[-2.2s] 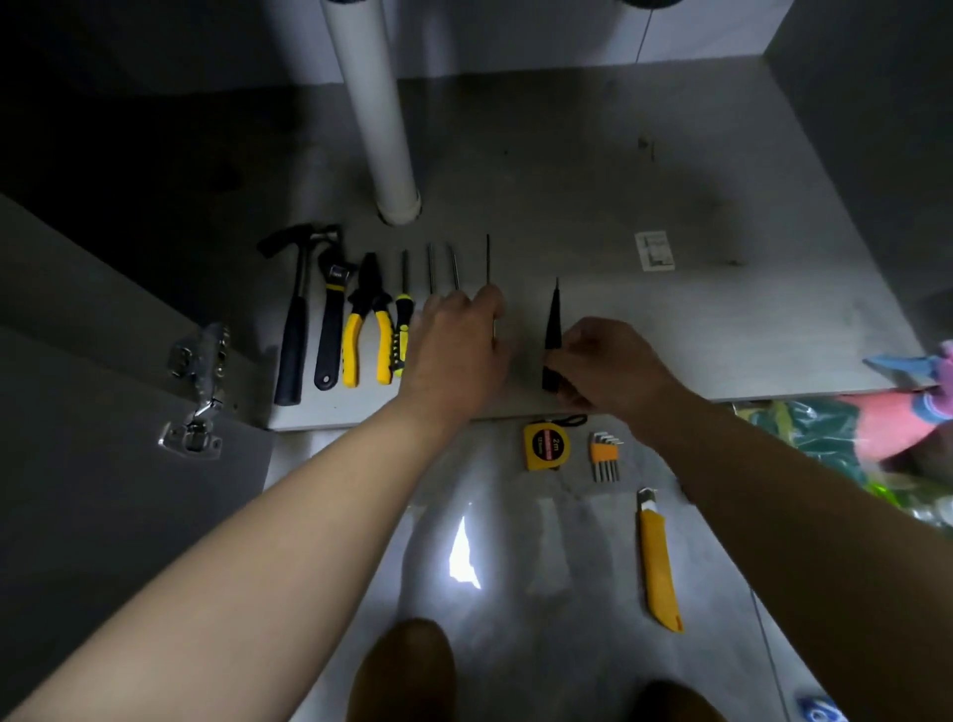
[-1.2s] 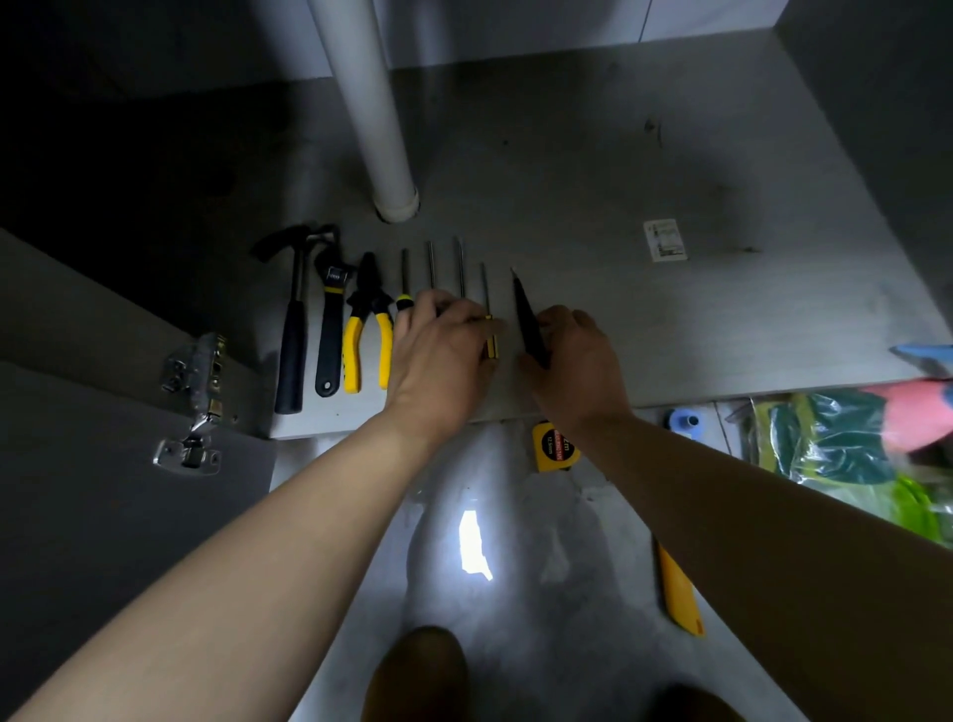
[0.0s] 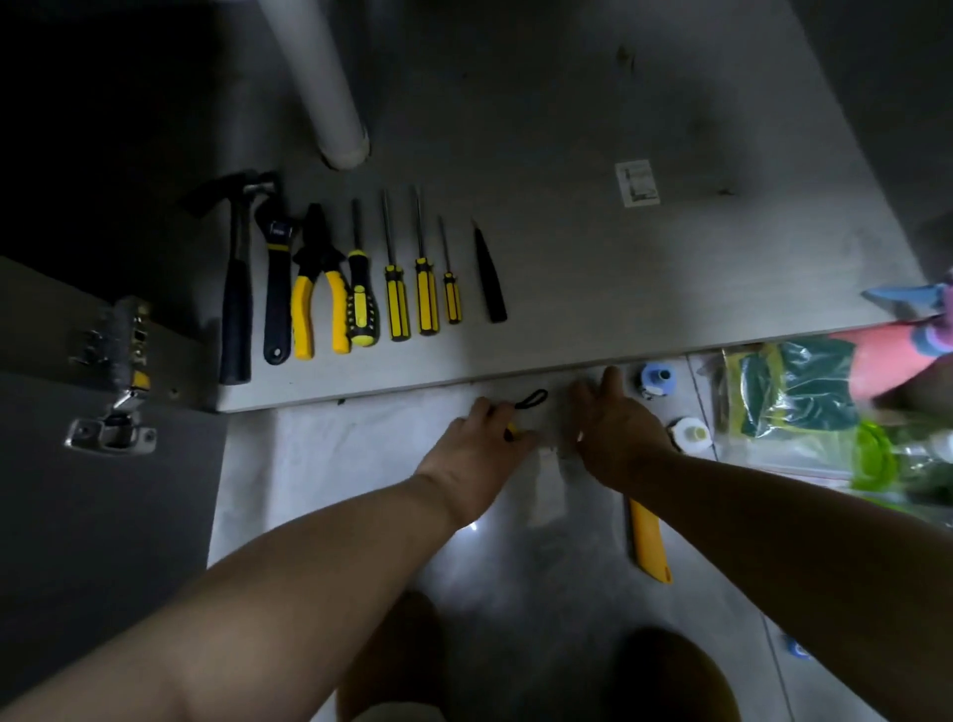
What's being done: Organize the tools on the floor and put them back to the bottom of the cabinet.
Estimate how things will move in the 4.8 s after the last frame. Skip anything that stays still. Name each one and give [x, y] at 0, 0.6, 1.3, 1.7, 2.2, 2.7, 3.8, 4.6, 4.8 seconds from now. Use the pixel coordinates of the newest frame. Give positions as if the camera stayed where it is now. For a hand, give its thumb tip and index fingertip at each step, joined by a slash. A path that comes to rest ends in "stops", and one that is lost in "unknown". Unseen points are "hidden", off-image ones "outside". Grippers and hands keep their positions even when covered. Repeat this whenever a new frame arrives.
yellow tape measure: [509, 427] [492, 353] [463, 173] [471, 168] [457, 171] stops
hex key set in orange holder: [581, 388] [577, 348] [531, 182] stops
yellow utility knife: [645, 529] [645, 529] [645, 529] [645, 529] [653, 522] [631, 504] [529, 275] stops
white valve cartridge: [689, 435] [689, 435] [689, 435] [689, 435] [689, 435] [689, 435] hidden [629, 462] [592, 474]
left hand: [490, 467]/[534, 429] [523, 383]/[507, 314] [463, 198]/[468, 138] [469, 187]/[478, 147] [651, 536]/[677, 502] [635, 546]/[655, 534] [481, 407]/[497, 344] [574, 519]/[594, 448] [619, 515]/[628, 471]
right hand: [582, 437]/[578, 384] [582, 355]/[586, 362] [546, 182]/[545, 168] [571, 192]/[565, 174] [705, 471]/[703, 486] [631, 563]/[653, 546] [532, 312]/[568, 301] [649, 465]/[651, 452] [617, 471]/[618, 466]

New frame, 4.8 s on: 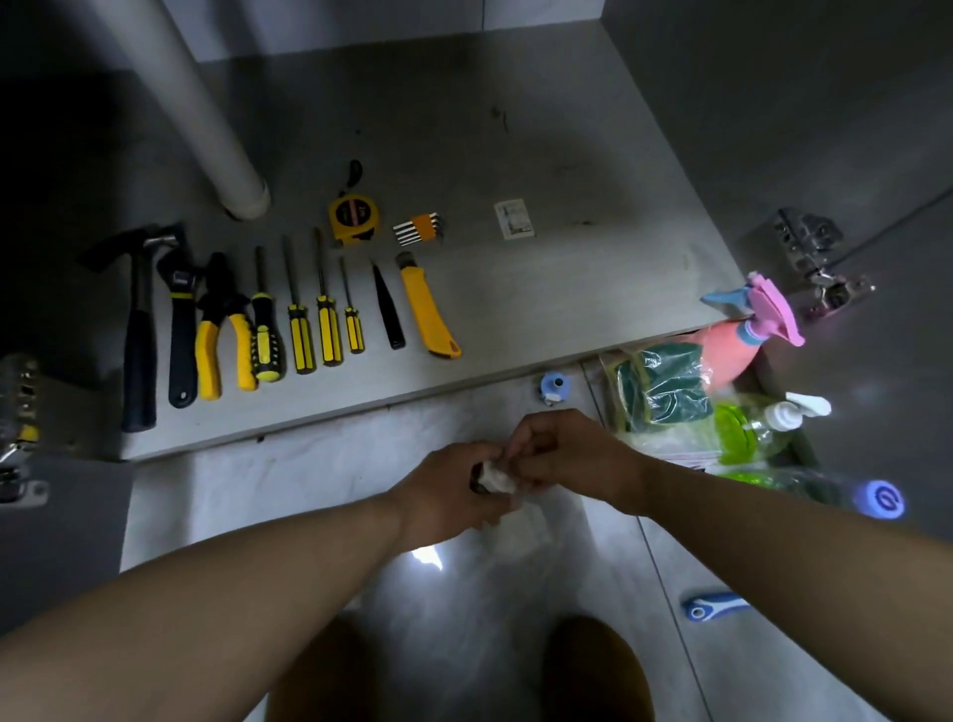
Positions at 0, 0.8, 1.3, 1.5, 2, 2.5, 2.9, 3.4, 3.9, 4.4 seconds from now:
white valve cartridge: [494, 476] [486, 460] [446, 347] [431, 340] [456, 329] [458, 302] stops
blue valve cartridge: [554, 387] [526, 439] [470, 247] [465, 235] [458, 233] [458, 233] [463, 246] [460, 253] stops
blue and white scrub brush: [718, 606] [718, 606] [718, 606] [718, 606] [718, 606] [718, 606] [718, 606] [718, 606] [718, 606] [764, 597]
left hand: [516, 509]/[522, 468] [497, 489]/[492, 459] [452, 375]/[448, 347] [436, 365]/[432, 342] [466, 354]/[448, 326] [429, 347]/[432, 290] [425, 348]/[424, 290] [427, 363]/[434, 296] [677, 533]/[689, 498] [665, 598]/[670, 591]
right hand: [512, 470]/[514, 465] [532, 430]/[542, 426] [473, 237]/[476, 237] [465, 228]/[464, 219] [459, 318]/[456, 318] [449, 290]/[462, 291] [475, 268]/[455, 235] [542, 281]/[516, 223] [791, 610]/[768, 598] [744, 635]/[736, 589]

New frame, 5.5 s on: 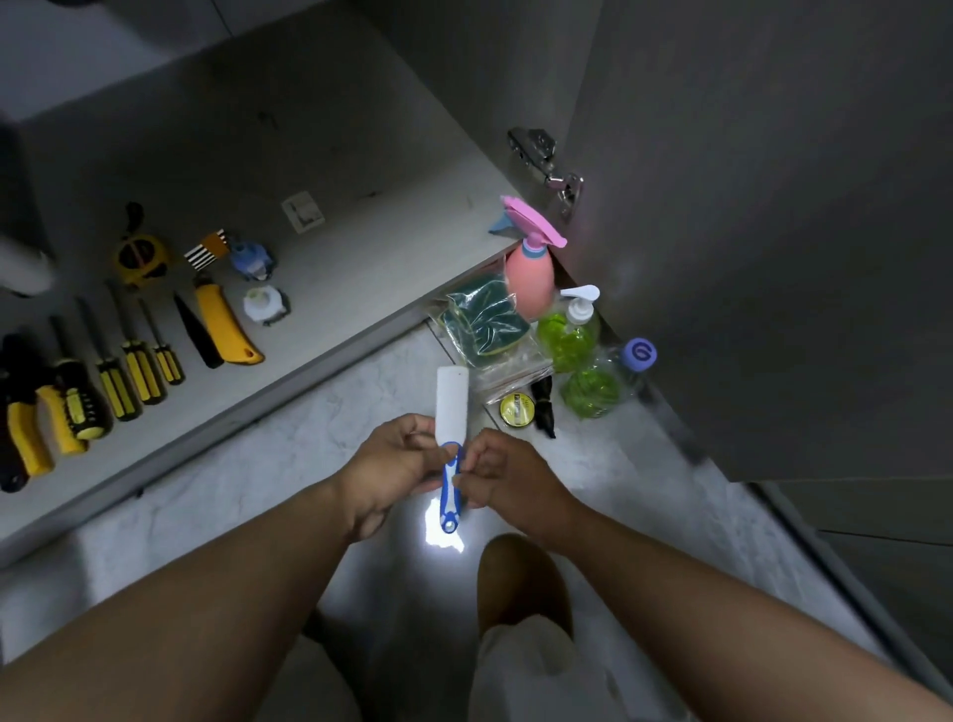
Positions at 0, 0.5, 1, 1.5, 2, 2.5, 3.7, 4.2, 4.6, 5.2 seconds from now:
blue and white scrub brush: [451, 444] [377, 394] [272, 312] [312, 259] [312, 262] [290, 261] [298, 257] stops
small black bundle: [543, 405] [543, 389] [483, 442] [389, 287] [364, 301] [382, 283] [312, 191] stops
yellow-labelled tape roll: [517, 408] [517, 408] [517, 408] [517, 408] [517, 408] [517, 408] [505, 435] [395, 283] [358, 266] [354, 269]
left hand: [455, 451]/[452, 441] [382, 392]/[383, 381] [255, 317]/[264, 280] [314, 285]/[306, 235] [310, 287]/[297, 231] [329, 329]/[334, 318] [351, 360]/[366, 304] [344, 341]/[344, 297] [344, 342]/[343, 296] [447, 365]/[425, 359]
right hand: [459, 485]/[470, 476] [540, 436]/[540, 390] [495, 455]/[484, 445] [372, 291]/[360, 311] [334, 309]/[336, 317] [360, 315]/[352, 305] [507, 448]/[488, 412] [384, 306]/[366, 266] [363, 278]/[358, 244] [497, 322]/[519, 311]

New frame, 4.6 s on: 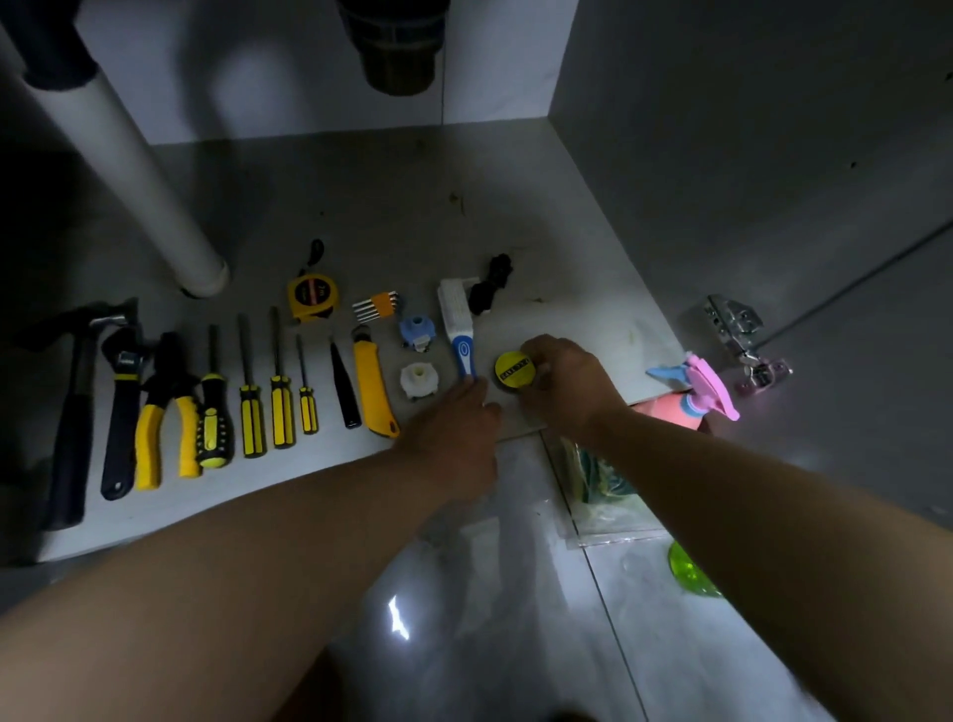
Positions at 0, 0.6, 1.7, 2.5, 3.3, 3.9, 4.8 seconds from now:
clear bag of sponges: [608, 488] [612, 464] [628, 479] [488, 295] [561, 240] [578, 241] [564, 246]
pink spray bottle: [677, 409] [677, 409] [677, 409] [651, 322] [636, 227] stops
green soap pump bottle: [722, 499] [722, 499] [722, 499] [722, 499] [722, 499] [722, 499] [662, 304]
left hand: [490, 448]/[496, 397] [584, 504]/[548, 481] [646, 485]/[639, 470] [506, 281]/[515, 295] [575, 232]/[572, 244] [595, 252]/[534, 223] [549, 342]/[543, 282]
right hand: [526, 387]/[527, 352] [641, 472]/[661, 464] [682, 482]/[689, 490] [700, 205]/[726, 243] [672, 156]/[687, 156] [707, 453]/[718, 442] [712, 248]/[718, 254]

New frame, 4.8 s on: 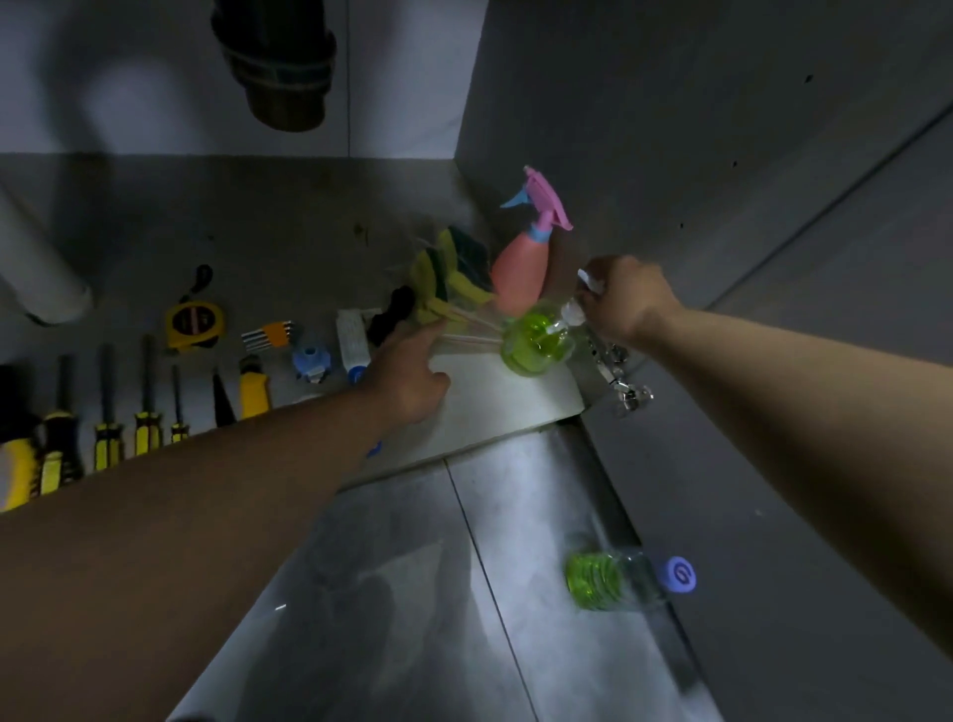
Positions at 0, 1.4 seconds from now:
green soap pump bottle: [542, 336] [540, 358]
clear bottle with blue cap and green liquid: [625, 579] [539, 441]
left hand: [443, 372]/[438, 315] [557, 511]/[545, 418]
right hand: [582, 288]/[588, 293] [566, 389]/[577, 383]

